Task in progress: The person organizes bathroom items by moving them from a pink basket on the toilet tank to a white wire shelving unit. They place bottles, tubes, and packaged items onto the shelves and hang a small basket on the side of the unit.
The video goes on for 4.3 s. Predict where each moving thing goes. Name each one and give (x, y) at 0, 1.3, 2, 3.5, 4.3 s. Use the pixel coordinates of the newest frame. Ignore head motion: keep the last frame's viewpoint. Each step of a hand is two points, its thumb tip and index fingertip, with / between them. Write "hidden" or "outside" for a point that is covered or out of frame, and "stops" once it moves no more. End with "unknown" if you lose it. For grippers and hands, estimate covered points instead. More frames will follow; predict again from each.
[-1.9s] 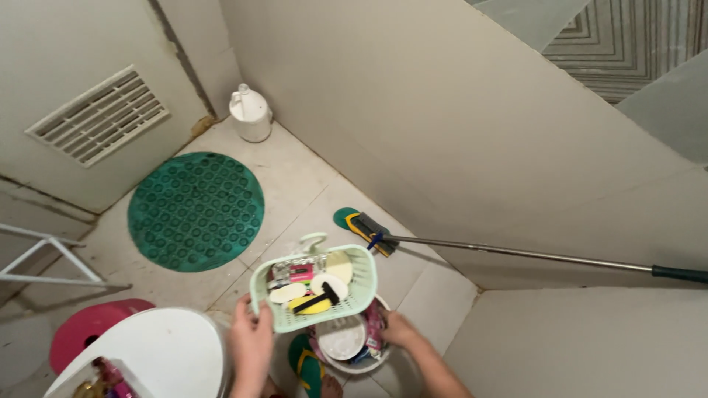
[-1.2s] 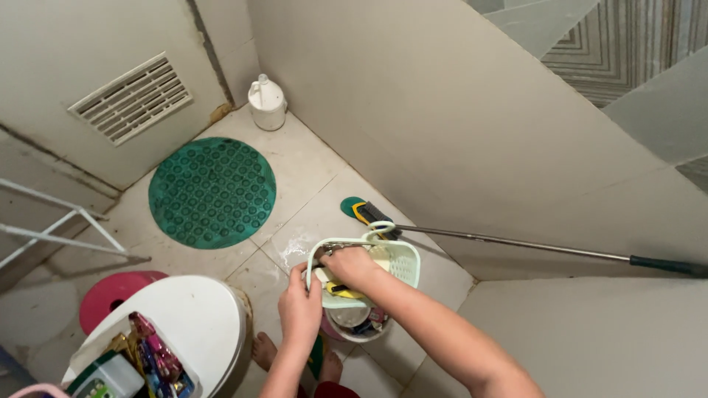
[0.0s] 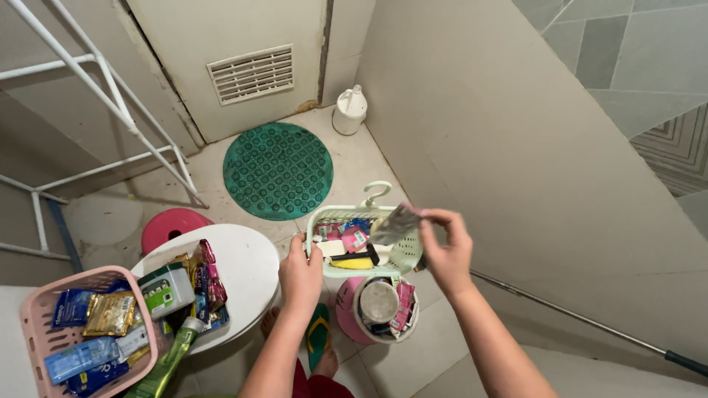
mint green basket with hook: (363, 240) outside (106, 335) (95, 298) (95, 285)
silver sachet: (394, 226) (243, 292) hidden hidden hidden
small pink sachet: (354, 238) (354, 238) (354, 238) (77, 206) (74, 284)
black razor: (356, 254) (356, 254) (356, 254) (356, 254) (215, 232)
left hand: (314, 245)/(308, 235) outside outside (28, 374)/(13, 373) (24, 348)/outside
right hand: (423, 222)/(428, 214) (248, 294)/(237, 283) (262, 297)/(259, 278) (127, 189)/(103, 184) (90, 261)/(68, 253)

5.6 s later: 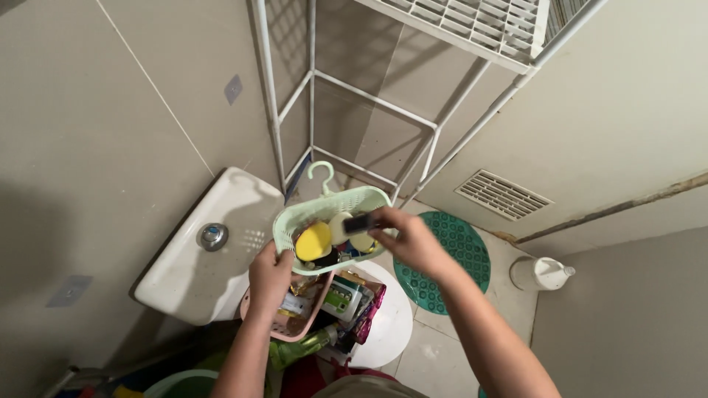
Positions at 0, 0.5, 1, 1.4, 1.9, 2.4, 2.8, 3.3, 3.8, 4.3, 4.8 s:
mint green basket with hook: (332, 230) (334, 217) (369, 160) outside outside outside outside outside outside outside outside
black razor: (360, 223) (410, 211) (402, 218) (449, 116) outside outside outside outside outside outside outside
left hand: (289, 250)/(290, 239) (285, 235)/(282, 222) (294, 183)/(296, 174) (295, 45)/(295, 64) (197, 45)/(199, 16) (197, 55)/(193, 19) (196, 52)/(193, 17) (196, 56)/(195, 25) stops
right hand: (370, 233)/(367, 223) (406, 224)/(404, 209) (408, 212)/(406, 187) (435, 113)/(450, 96) outside outside outside outside outside outside outside

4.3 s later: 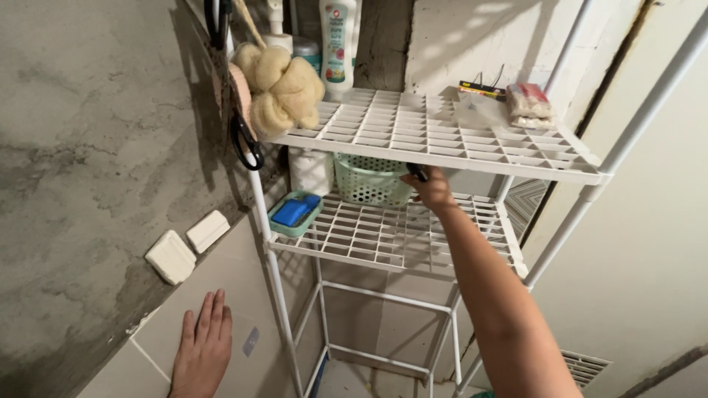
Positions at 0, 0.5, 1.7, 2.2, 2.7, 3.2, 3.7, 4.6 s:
mint green basket with hook: (374, 179) (391, 180) stops
black razor: (417, 171) (423, 218) outside hidden hidden hidden hidden hidden
left hand: (224, 332)/(223, 306) (228, 333)/(223, 308) (387, 203)/(393, 144) (388, 213)/(391, 149) (313, 364)/(314, 335) outside outside outside
right hand: (403, 179)/(413, 168) (414, 237)/(424, 219) outside unknown

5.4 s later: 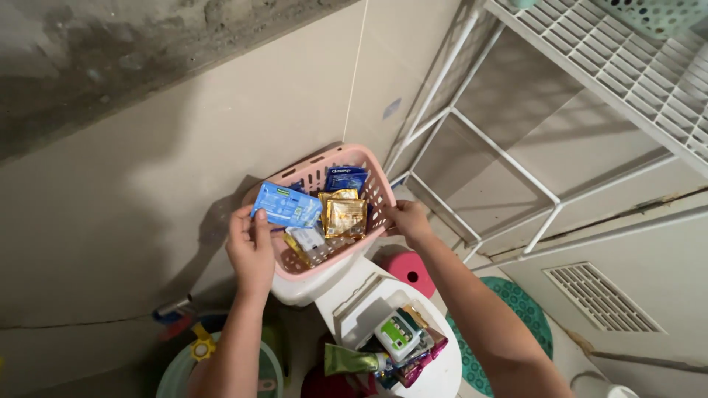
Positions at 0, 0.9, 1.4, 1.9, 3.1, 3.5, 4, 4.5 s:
light blue packet: (287, 206) (336, 207) (453, 286) (439, 317) (423, 319) stops
bunch of gold sachets: (343, 214) (343, 214) (343, 214) (343, 214) (394, 190) (469, 259) (459, 318) (425, 326)
blue Closeup toothpaste sachet: (346, 180) (346, 180) (346, 180) (346, 180) (383, 167) (440, 264) (437, 300) (422, 289)
left hand: (261, 213)/(259, 208) (330, 227)/(339, 215) (445, 285)/(455, 266) (418, 259)/(420, 247) (370, 204)/(363, 182) (444, 260)/(438, 257) (430, 301)/(425, 298) (410, 294)/(407, 293)
right hand: (386, 208)/(383, 209) (350, 202)/(343, 203) (461, 299)/(460, 296) (446, 299)/(444, 289) (398, 196)/(396, 182) (481, 261)/(469, 251) (469, 316)/(463, 310) (427, 342)/(423, 326)

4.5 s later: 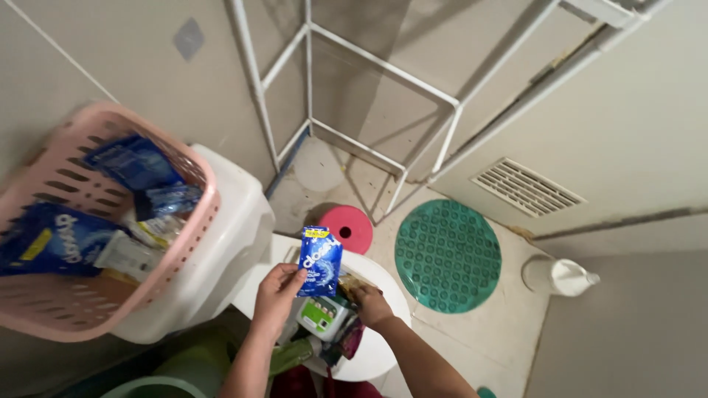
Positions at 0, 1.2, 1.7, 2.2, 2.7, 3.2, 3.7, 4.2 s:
blue Closeup toothpaste sachet: (320, 262) (181, 172) (134, 175) (122, 189) (127, 180) stops
white and yellow packet: (157, 229) (157, 229) (157, 229) (127, 238) (111, 278) (102, 273) stops
small dark blue sachet: (168, 200) (196, 205) (199, 204) (156, 211) (164, 231) (148, 241) (149, 225) (170, 237)
left hand: (304, 273)/(304, 272) (202, 228)/(156, 206) (202, 220)/(164, 205) (133, 251)/(121, 225) (107, 264)/(100, 247) (22, 275)/(4, 267) (22, 269)/(3, 260) (18, 270)/outside
right hand: (361, 304)/(353, 289) (178, 177)/(184, 160) (164, 188)/(155, 177) (160, 180)/(138, 159) (203, 238)/(173, 217) (149, 246)/(160, 208) (185, 261)/(184, 250) (163, 262)/(174, 249)

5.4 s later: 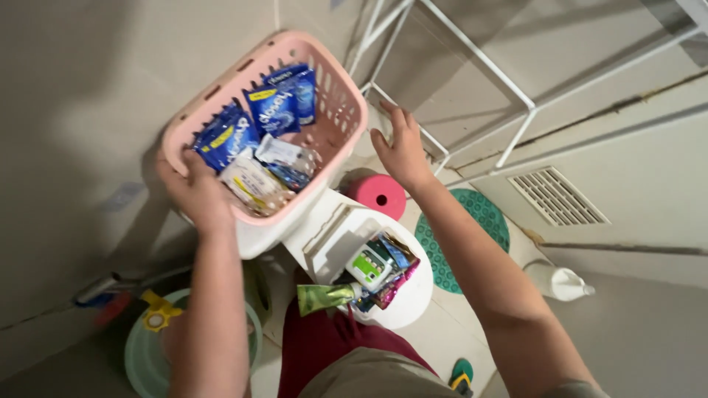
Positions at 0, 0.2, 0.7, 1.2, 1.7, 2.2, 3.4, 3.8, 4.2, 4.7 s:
pink plastic basket: (265, 128) (259, 126) (278, 114) (257, 117) (267, 128) (279, 140) (266, 147) (267, 145) (271, 144) (283, 139)
small white sachet: (279, 151) (279, 151) (279, 151) (279, 151) (279, 151) (279, 151) hidden (259, 155) (253, 180) (253, 180)
left hand: (187, 152)/(171, 140) (184, 155)/(157, 142) (252, 132)/(205, 108) (345, 91)/(327, 62) (257, 161)/(262, 160) (265, 165)/(273, 165) (301, 151)/(301, 132) (269, 148)/(248, 130) (241, 169)/(223, 149) (234, 154)/(202, 145)
right hand: (375, 131)/(382, 102) (398, 153)/(404, 130) (445, 155)/(450, 136) (519, 148)/(517, 129) (383, 128)/(388, 96) (352, 123)/(365, 87) (349, 122)/(352, 101) (350, 120)/(353, 101) (350, 123)/(352, 118) (362, 133)/(358, 139)

